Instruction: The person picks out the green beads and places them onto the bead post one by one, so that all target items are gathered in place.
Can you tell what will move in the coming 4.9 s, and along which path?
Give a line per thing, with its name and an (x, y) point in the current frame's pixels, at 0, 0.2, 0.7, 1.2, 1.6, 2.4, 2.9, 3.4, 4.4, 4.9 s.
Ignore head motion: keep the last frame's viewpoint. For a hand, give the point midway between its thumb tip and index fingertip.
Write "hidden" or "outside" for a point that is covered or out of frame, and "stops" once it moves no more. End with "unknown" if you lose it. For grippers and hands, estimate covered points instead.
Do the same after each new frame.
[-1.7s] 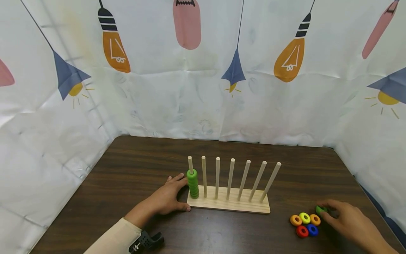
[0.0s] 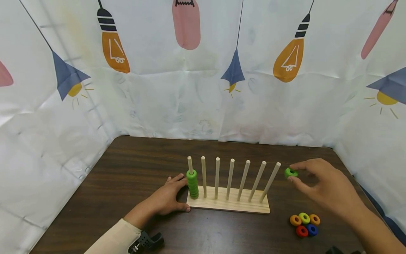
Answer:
green ring bead: (291, 173) (291, 170) (290, 163) (285, 160) (276, 159) (259, 158) (251, 159) (243, 159) (228, 157) (219, 155)
right hand: (286, 178) (286, 176) (285, 168) (278, 163) (271, 163) (255, 162) (246, 162) (239, 162) (222, 160) (212, 159)

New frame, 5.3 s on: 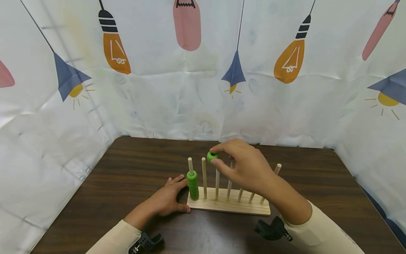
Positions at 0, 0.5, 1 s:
green ring bead: (213, 157) (203, 155) (194, 155)
right hand: (205, 159) (196, 158) (186, 157)

